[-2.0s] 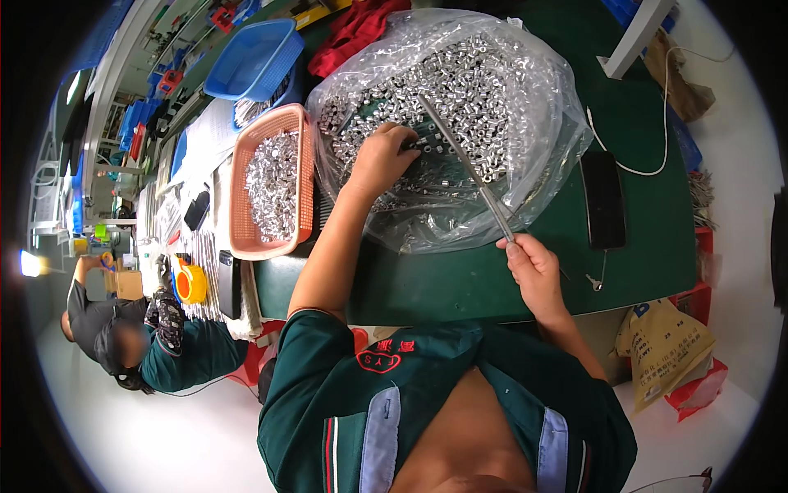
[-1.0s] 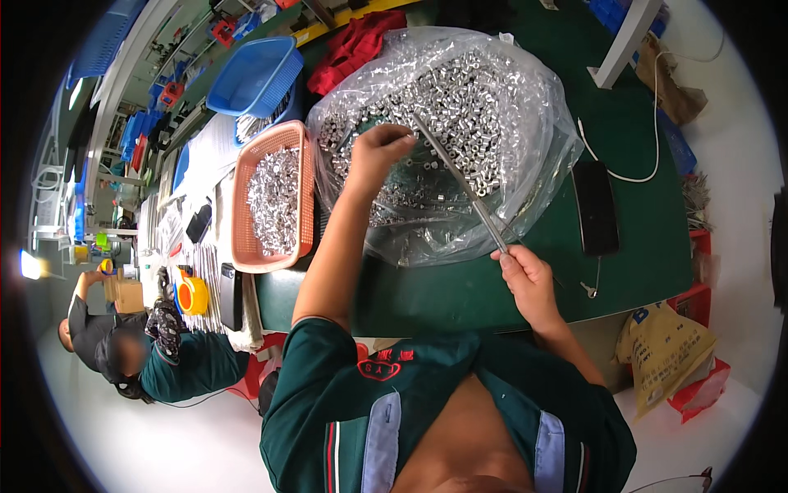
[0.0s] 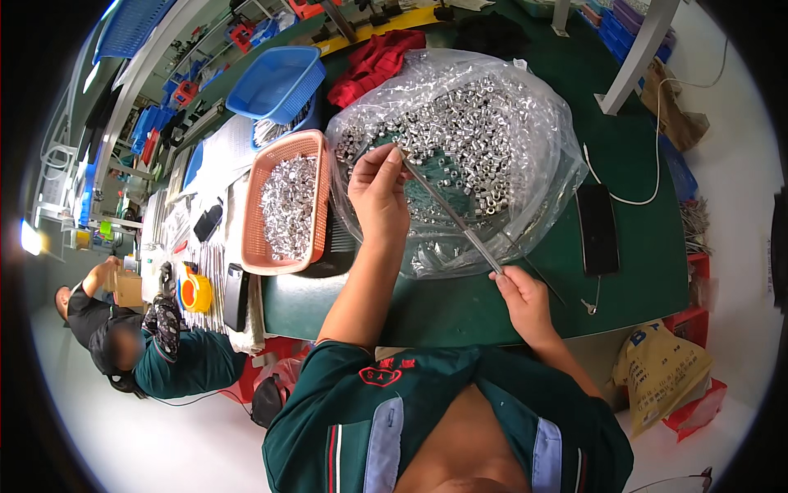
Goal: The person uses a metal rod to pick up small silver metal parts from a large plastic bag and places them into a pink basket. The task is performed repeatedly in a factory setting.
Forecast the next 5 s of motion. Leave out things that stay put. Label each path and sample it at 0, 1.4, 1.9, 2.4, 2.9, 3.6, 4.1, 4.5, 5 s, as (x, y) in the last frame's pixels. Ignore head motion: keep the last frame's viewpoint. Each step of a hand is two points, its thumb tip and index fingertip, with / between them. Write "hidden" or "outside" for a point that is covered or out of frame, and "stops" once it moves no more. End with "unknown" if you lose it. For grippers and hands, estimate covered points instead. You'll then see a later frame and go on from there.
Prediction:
long metal rod: (452, 213) (482, 195) (477, 197) (480, 195) (478, 194) (445, 220) (442, 229) (470, 207) (474, 197)
left hand: (394, 155)/(390, 148) (446, 187)/(445, 173) (420, 177)/(413, 168) (425, 184)/(419, 173) (421, 180)/(418, 172) (378, 165)/(380, 158) (385, 180)/(384, 168) (450, 224)/(452, 188) (443, 209)/(444, 197)

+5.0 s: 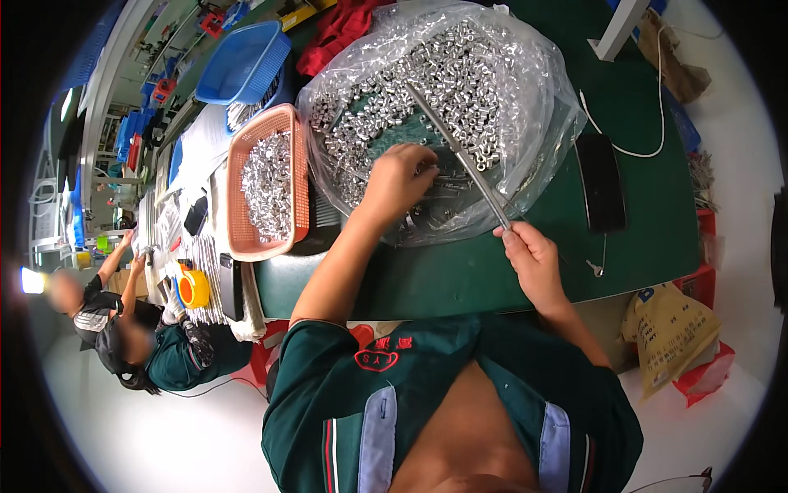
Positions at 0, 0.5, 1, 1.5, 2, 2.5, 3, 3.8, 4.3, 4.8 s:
long metal rod: (461, 154) (458, 155) (454, 157) (435, 177) (427, 189) (432, 189) (434, 195) (444, 202) (445, 199) (448, 196)
small silver metal rings: hidden hidden hidden hidden hidden hidden hidden (370, 155) (360, 160) (327, 184)
left hand: (429, 169)/(428, 156) (422, 144)/(419, 133) (420, 140)/(420, 132) (353, 123)/(362, 122) (356, 138)/(357, 138) (354, 132)/(356, 136) (358, 133)/(364, 141) (350, 150)/(377, 146) (353, 159)/(371, 156) (331, 193)/(325, 176)
right hand: (504, 236)/(497, 235) (503, 236)/(497, 235) (502, 235)/(496, 234) (494, 239)/(491, 242) (491, 244)/(490, 243) (492, 246)/(491, 244) (496, 258)/(489, 264) (498, 265)/(490, 280) (501, 258)/(504, 249) (497, 263)/(489, 273)

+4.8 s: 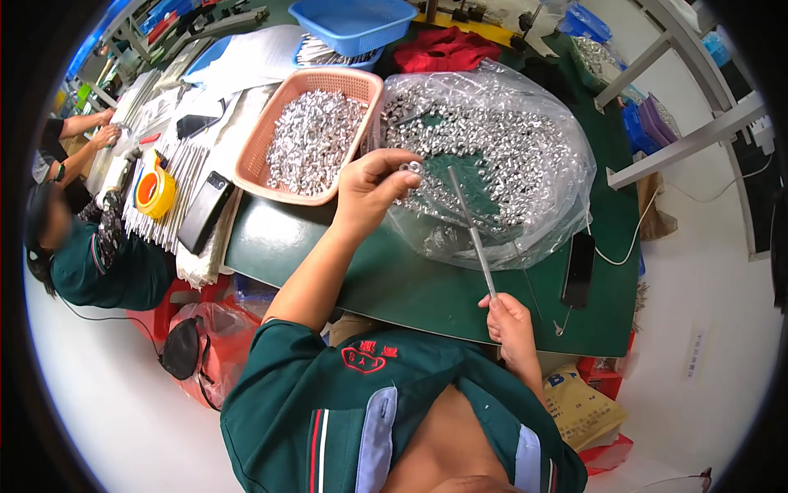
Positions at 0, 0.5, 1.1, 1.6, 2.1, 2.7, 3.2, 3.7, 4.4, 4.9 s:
long metal rod: (474, 232) (469, 240) (466, 187) (532, 227) (508, 227) (474, 204) (463, 209) (496, 191) (470, 210) (457, 219)
thin dark metal pick: (531, 290) (531, 290) (531, 290) (531, 290) (518, 286) (498, 280) (482, 272) (511, 301) hidden hidden
small silver metal rings: (412, 168) (402, 185) (422, 208) (419, 200) (420, 198) (427, 205) (427, 211) (422, 213) (407, 173) (413, 163)
left hand: (413, 177)/(413, 160) (405, 196)/(397, 177) (424, 219)/(419, 199) (421, 209)/(416, 197) (422, 207)/(416, 196) (427, 215)/(426, 197) (423, 221)/(423, 205) (416, 221)/(417, 210) (397, 168)/(416, 177) (402, 158)/(419, 163)
right hand: (493, 300)/(482, 306) (490, 305)/(480, 310) (476, 277)/(473, 276) (533, 292)/(535, 294) (526, 283)/(532, 288) (503, 292)/(501, 297) (498, 294)/(494, 296) (507, 289)/(502, 289) (501, 274)/(503, 280) (498, 282)/(500, 282)

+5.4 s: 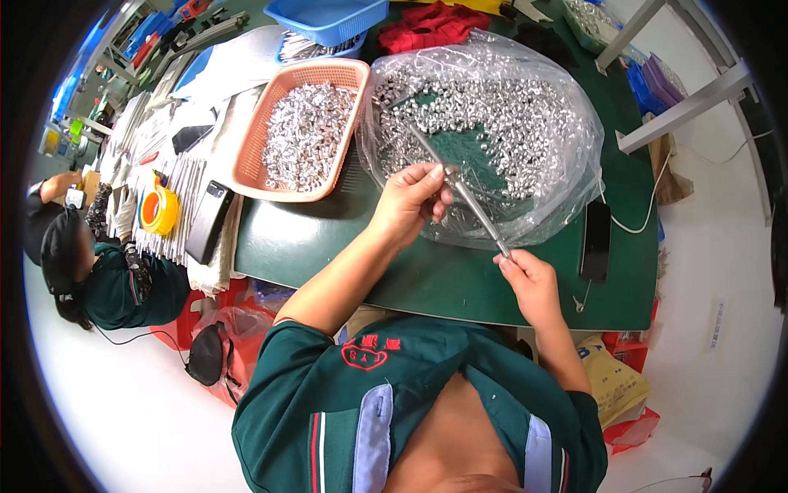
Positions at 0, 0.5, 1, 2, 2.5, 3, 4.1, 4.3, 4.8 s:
long metal rod: (462, 187) (467, 188) (466, 211) (490, 198) (482, 188) (469, 185) (496, 180) (493, 181) (473, 193)
thin dark metal pick: hidden hidden hidden hidden (510, 252) (481, 243) (492, 251) (491, 248) (497, 251)
small silver metal rings: (448, 173) (405, 157) (395, 166) (404, 172) (410, 172) (418, 182) (416, 181) stops
left hand: (437, 169)/(451, 169) (388, 148)/(407, 158) (376, 151)/(398, 164) (390, 162)/(407, 169) (397, 163)/(413, 170) (408, 173)/(421, 178) (407, 171)/(420, 178) (407, 171)/(422, 178) (406, 170)/(421, 171)
right hand: (503, 262)/(501, 263) (505, 267)/(499, 269) (511, 283)/(508, 281) (514, 257)/(525, 255) (518, 268)/(516, 263) (509, 275)/(501, 265) (517, 274)/(510, 267) (515, 273)/(509, 267) (513, 259)/(511, 252)

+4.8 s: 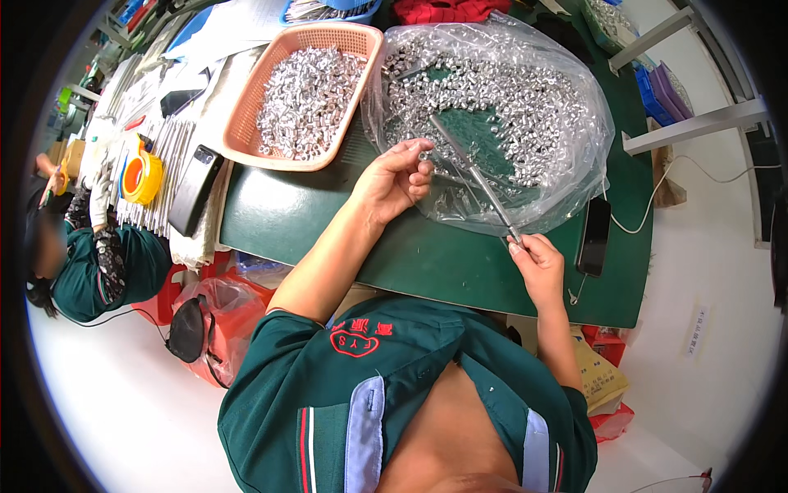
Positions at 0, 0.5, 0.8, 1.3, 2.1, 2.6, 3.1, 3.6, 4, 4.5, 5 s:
long metal rod: (478, 176) (454, 213) (455, 209) (480, 179) (482, 184) (480, 199) (478, 210) (479, 189) (522, 173) stops
thin dark metal pick: (499, 237) (500, 242) (502, 246) (504, 252) stops
small silver metal rings: (424, 153) (401, 161) (406, 160) hidden hidden hidden hidden hidden hidden hidden hidden
left hand: (414, 145)/(429, 148) (393, 153)/(400, 156) (413, 158)/(412, 159) (423, 125)/(419, 117) (417, 133)/(412, 117) (430, 133)/(428, 115) (427, 151)/(423, 148) (488, 193)/(483, 185) (479, 125)/(486, 113) (471, 129)/(478, 121) (480, 130)/(485, 120)
right hand: (514, 247)/(512, 240) (509, 272)/(508, 265) (512, 268)/(513, 263) (515, 255)/(512, 254) (516, 255)/(515, 256) (521, 267)/(516, 265) (531, 266)/(534, 262) (515, 262)/(510, 265) (530, 249)/(525, 251) stops

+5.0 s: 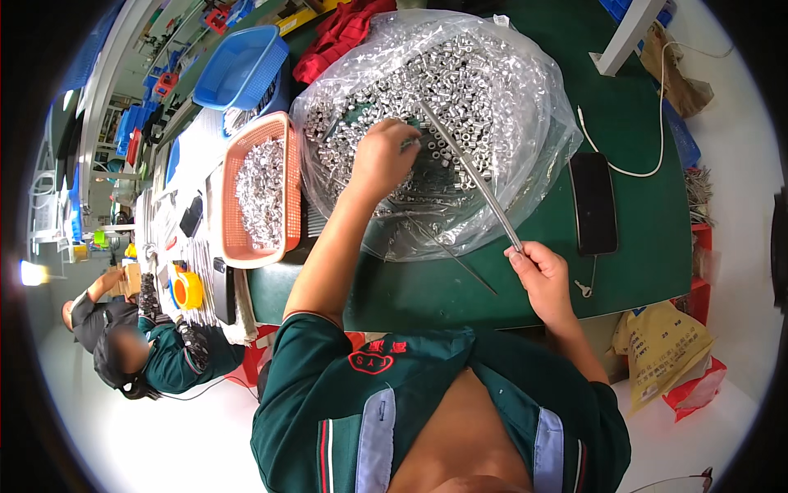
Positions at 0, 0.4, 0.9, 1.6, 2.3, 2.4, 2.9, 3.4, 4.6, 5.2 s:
long metal rod: (474, 174) (469, 176) (466, 180) (440, 207) (427, 222) (427, 218) (489, 173) (485, 172) stops
left hand: (415, 147)/(416, 134) (412, 146)/(414, 135) (415, 145)/(410, 139) (357, 155)/(368, 155) (381, 197)/(383, 194) (398, 210)/(404, 201) (430, 161)/(431, 142) (420, 159)/(419, 146) (417, 153)/(414, 142) (426, 155)/(428, 140)
right hand: (512, 255)/(510, 257) (511, 255)/(511, 260) (509, 254)/(510, 258) (505, 262)/(506, 262) (498, 277)/(501, 275) (497, 274)/(501, 273) (521, 255)/(516, 255) stops

